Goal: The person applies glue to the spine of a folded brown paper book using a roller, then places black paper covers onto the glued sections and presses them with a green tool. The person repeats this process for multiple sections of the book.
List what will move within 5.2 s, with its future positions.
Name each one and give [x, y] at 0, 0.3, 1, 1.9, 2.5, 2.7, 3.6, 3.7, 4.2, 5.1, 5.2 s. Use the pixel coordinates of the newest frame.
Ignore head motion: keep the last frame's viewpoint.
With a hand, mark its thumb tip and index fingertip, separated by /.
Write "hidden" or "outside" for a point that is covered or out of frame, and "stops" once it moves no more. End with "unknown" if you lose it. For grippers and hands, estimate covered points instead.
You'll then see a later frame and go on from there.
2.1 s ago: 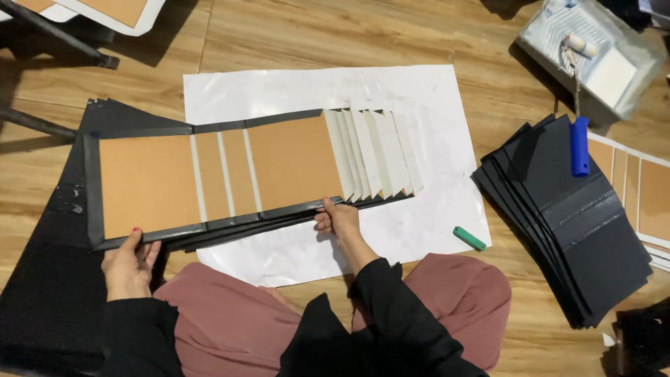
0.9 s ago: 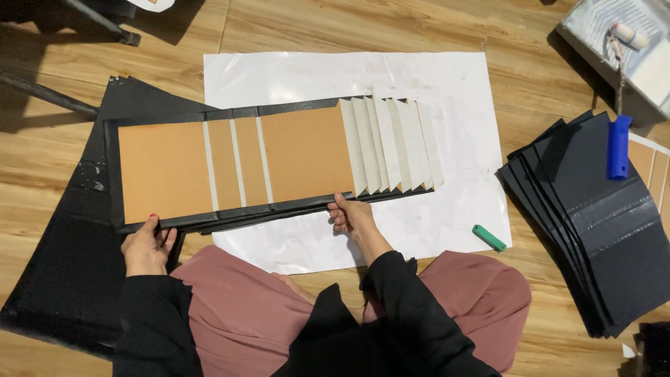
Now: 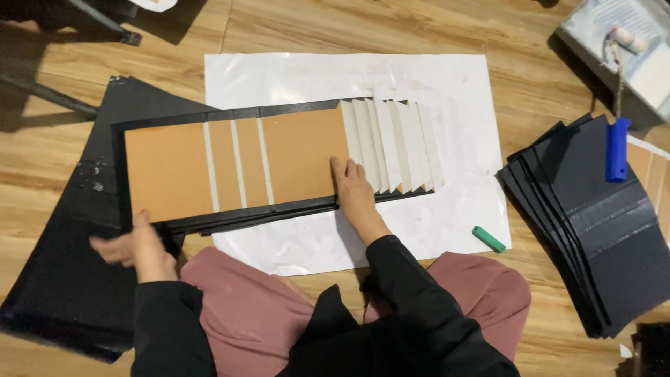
glue roller with blue handle: [619, 119] [619, 119] [619, 119] [621, 105] [650, 89] [649, 69] [445, 277] [428, 280] [419, 260] [419, 295] [412, 265]
left hand: [141, 213]/[96, 241] [297, 191]/[285, 153] [303, 198]/[306, 165] [386, 186]/[370, 157] [388, 185]/[374, 158] [380, 183]/[368, 162] [333, 191]/[330, 164] [332, 191]/[329, 164] [318, 193]/[325, 167] stops
right hand: [343, 203]/[336, 160] [347, 196]/[334, 163] [520, 203]/[548, 185] [599, 140]/[618, 120] [642, 116]/[660, 95] [632, 99]/[652, 77] [466, 343]/[469, 304] [452, 348]/[448, 304] [436, 320]/[432, 277] [437, 362]/[431, 326] [425, 324]/[422, 282]

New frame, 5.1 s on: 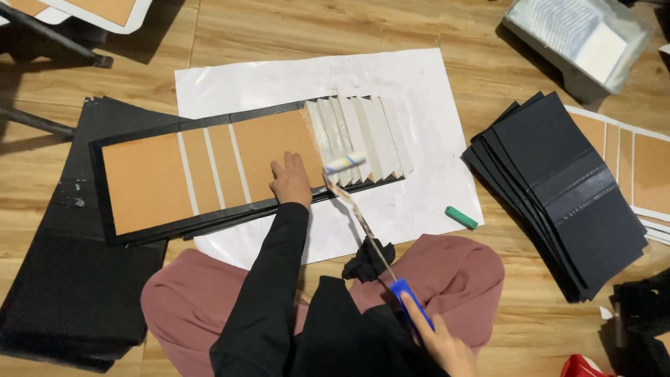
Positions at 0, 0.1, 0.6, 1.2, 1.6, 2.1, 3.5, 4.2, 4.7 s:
glue roller with blue handle: [389, 270] [379, 241] [391, 281] [428, 282] [389, 190] [407, 226] [590, 74] [610, 105] [430, 260]
right hand: [411, 331]/[403, 297] [396, 295]/[389, 256] [404, 357]/[410, 305] [456, 359]/[453, 315] [406, 242]/[402, 210] [426, 277]/[418, 240] [577, 102]/[598, 88] [594, 148]/[616, 125] [458, 322]/[454, 286]

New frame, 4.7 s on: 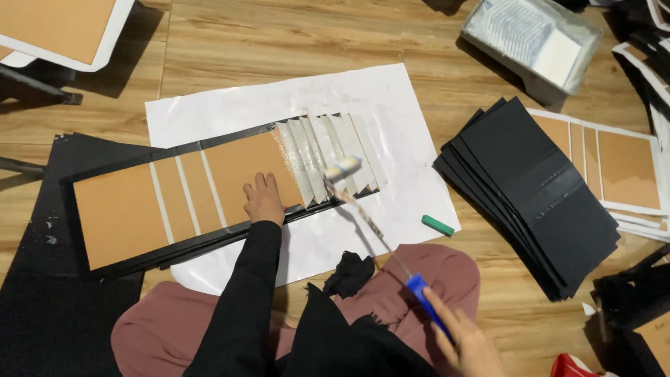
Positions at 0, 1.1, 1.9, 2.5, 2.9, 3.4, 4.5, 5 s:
glue roller with blue handle: [404, 267] [365, 232] [390, 207] [389, 207] [413, 262] [382, 291] [335, 208] [447, 257]
right hand: [434, 327]/[428, 291] [386, 285]/[383, 248] [409, 254]/[405, 222] [407, 253]/[406, 219] [441, 331]/[438, 288] [398, 363]/[403, 306] [359, 259]/[350, 222] [477, 328]/[484, 293]

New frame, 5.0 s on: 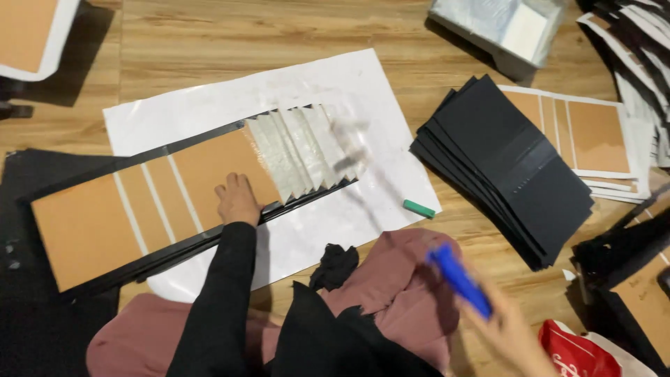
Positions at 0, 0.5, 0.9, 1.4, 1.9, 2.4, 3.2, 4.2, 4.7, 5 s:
glue roller with blue handle: [424, 239] [498, 66] [493, 77] stops
small green tool: [419, 208] [419, 208] [419, 208] [411, 213] [411, 213] [388, 176] [244, 128] [260, 187] [264, 215] [254, 135]
left hand: [265, 204]/[244, 183] [260, 213]/[281, 167] [257, 213]/[284, 178] [257, 213]/[273, 187] [260, 207]/[270, 180] [259, 207]/[265, 182] [257, 203]/[260, 180] [248, 197]/[257, 166] stops
right hand: [458, 305]/[463, 270] [500, 95]/[514, 82] [436, 160]/[437, 144] [413, 228]/[412, 208] [418, 219]/[416, 211] [385, 182]/[395, 172] [246, 138]/[245, 116] [267, 201]/[261, 182] [263, 221]/[260, 207] [256, 146]/[255, 124]

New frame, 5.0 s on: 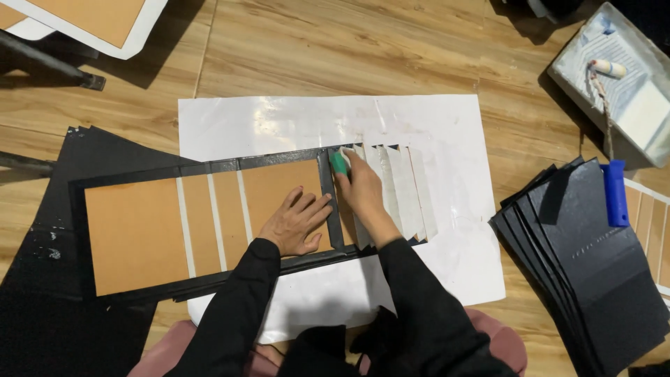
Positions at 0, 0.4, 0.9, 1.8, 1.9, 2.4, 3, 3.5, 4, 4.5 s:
small green tool: [339, 163] [322, 163] [329, 238] [473, 290] stops
crumpled black cloth: [368, 337] [368, 337] [368, 337] [372, 303] [366, 264] [306, 159] [323, 265] [355, 355] stops
black book cover with brown panels: [209, 225] [209, 225] [209, 225] [209, 225] [209, 225] [209, 225] [209, 225] [214, 224] [227, 219] [271, 324]
left hand: [318, 234]/[333, 204] [318, 233]/[331, 203] [317, 227]/[310, 195] [298, 253]/[283, 223] [301, 250]/[286, 217] [301, 251]/[284, 214] [302, 251]/[287, 214] [136, 252]/[69, 270] [105, 282]/[93, 284] [87, 336]/[104, 295]
right hand: [339, 177]/[344, 153] [331, 178]/[327, 159] [337, 258]/[332, 238] [379, 318]/[378, 295] [371, 276]/[374, 258] [325, 159]/[315, 149] [339, 267]/[330, 261] [355, 251]/[350, 242] [347, 241]/[352, 221] [427, 335]/[415, 343]

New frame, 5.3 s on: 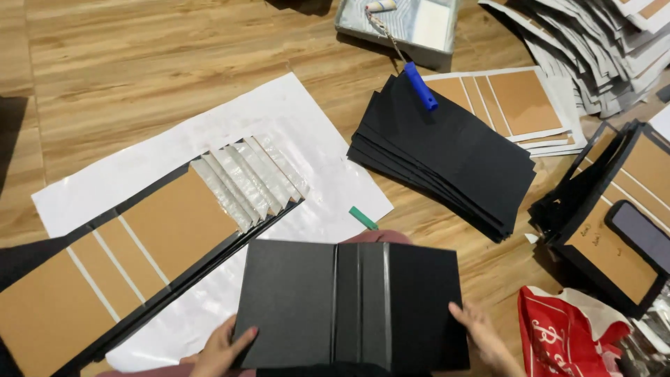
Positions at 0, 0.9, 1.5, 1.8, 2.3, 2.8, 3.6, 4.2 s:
small green tool: [363, 218] [363, 218] [357, 214] [356, 212] [356, 213] [357, 206] [215, 171] [229, 202]
black book cover with brown panels: [353, 306] [443, 147] stops
left hand: [256, 328]/[255, 313] [324, 161]/[332, 144] [212, 231]/[245, 194] [215, 232]/[241, 203] [217, 233]/[229, 208] [216, 229]/[226, 203] [212, 226]/[214, 212] [207, 225]/[201, 218]
right hand: [450, 306]/[446, 296] [529, 182]/[547, 175] [349, 222]/[360, 199] [346, 218]/[355, 200] [356, 219]/[357, 209] [353, 210]/[357, 200] [208, 178]/[207, 164] [228, 206]/[226, 200]

